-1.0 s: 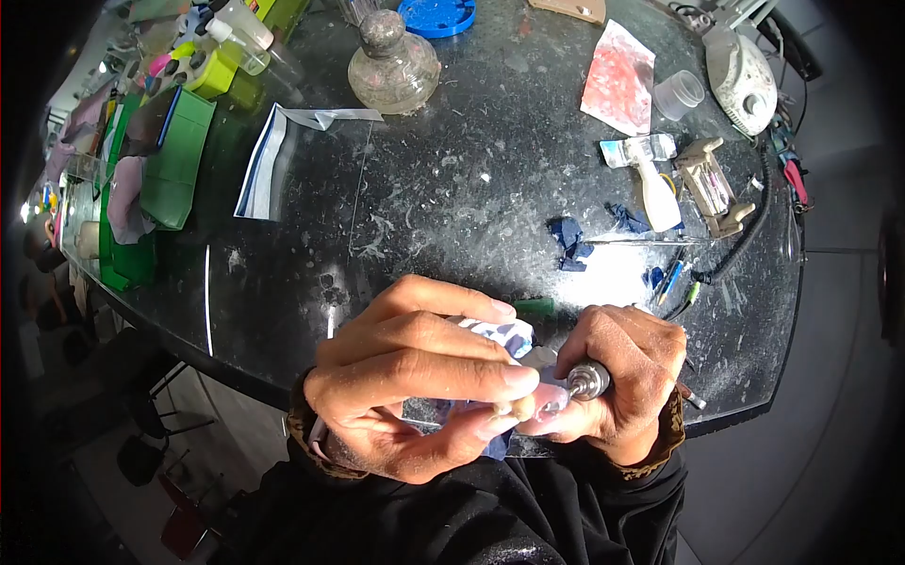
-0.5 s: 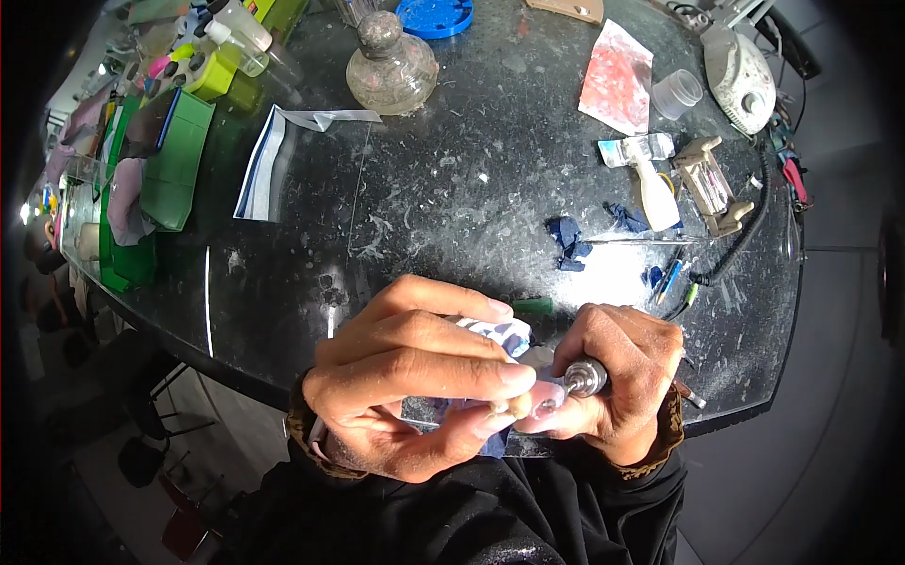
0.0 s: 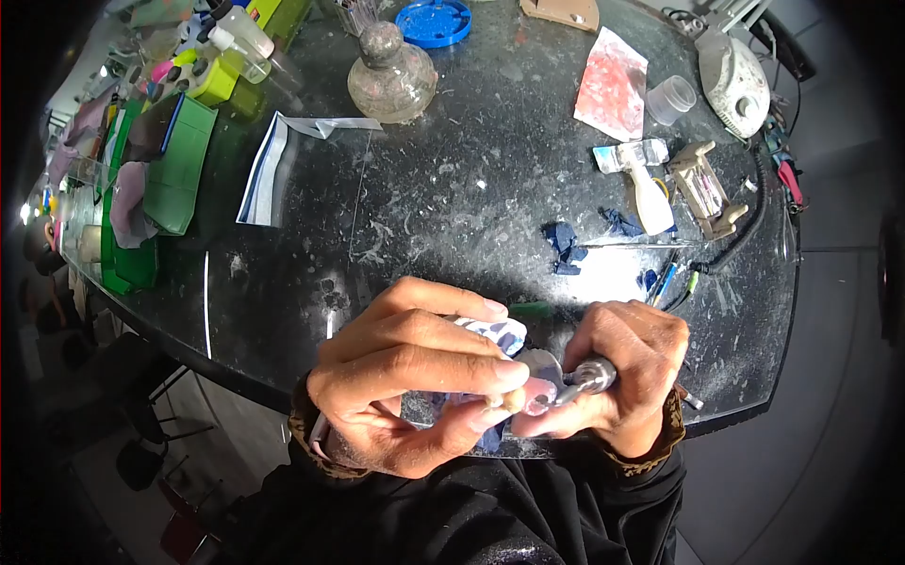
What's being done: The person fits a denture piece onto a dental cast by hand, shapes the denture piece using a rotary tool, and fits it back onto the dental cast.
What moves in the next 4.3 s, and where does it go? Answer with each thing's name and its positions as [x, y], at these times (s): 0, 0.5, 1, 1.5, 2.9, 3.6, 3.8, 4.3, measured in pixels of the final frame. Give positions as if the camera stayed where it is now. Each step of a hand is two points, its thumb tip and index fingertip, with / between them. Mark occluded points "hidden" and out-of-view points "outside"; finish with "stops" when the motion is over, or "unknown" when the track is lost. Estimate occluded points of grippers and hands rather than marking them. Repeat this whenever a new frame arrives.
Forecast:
pink partial denture piece: [522, 398] [515, 381] [491, 377] [487, 380] [463, 389] [471, 393] [481, 408] [484, 418]
white and blue dental cast: [486, 343] [458, 379] [474, 370] [474, 371] [466, 377] [473, 376] [476, 387] [480, 399]
rotary tool handpiece: [595, 374] [635, 434] [603, 431] [595, 410] [584, 411] [603, 404] [615, 405] [611, 413]
left hand: [500, 403]/[512, 367] [511, 419]/[502, 311] [368, 437]/[488, 279] [417, 432]/[487, 307] [467, 405]/[469, 331] [439, 454]/[472, 323] [426, 453]/[470, 328] [474, 452]/[466, 339]
right hand: [497, 424]/[592, 367] [544, 383]/[556, 358] [511, 377]/[541, 352] [524, 381]/[515, 355] [499, 435]/[513, 352] [504, 429]/[521, 348] [510, 440]/[524, 354] [515, 445]/[513, 356]

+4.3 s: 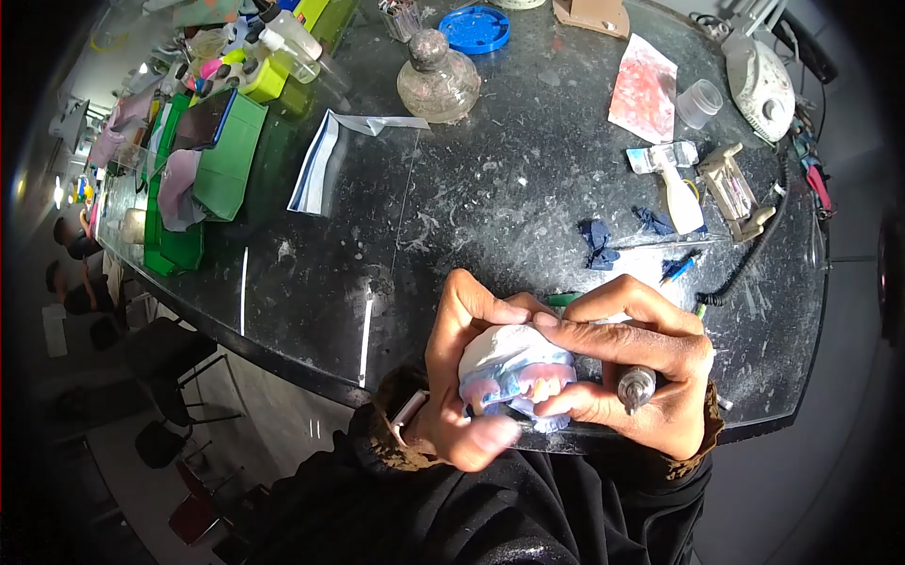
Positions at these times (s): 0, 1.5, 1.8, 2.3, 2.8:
pink partial denture piece: [518, 384] [517, 405] [529, 395] [532, 372] [587, 322]
white and blue dental cast: [515, 366] [514, 381] [524, 376] [510, 355] [492, 327]
rotary tool handpiece: [636, 386] [651, 401] [641, 398] [636, 417] [672, 398]
left hand: [506, 413]/[505, 311] [485, 434]/[502, 327] [491, 420]/[509, 330] [444, 396]/[510, 297] [555, 399]/[485, 308]
right hand: [545, 416]/[547, 325] [548, 435]/[552, 344] [533, 432]/[550, 329] [550, 376]/[554, 339] [587, 330]/[629, 314]

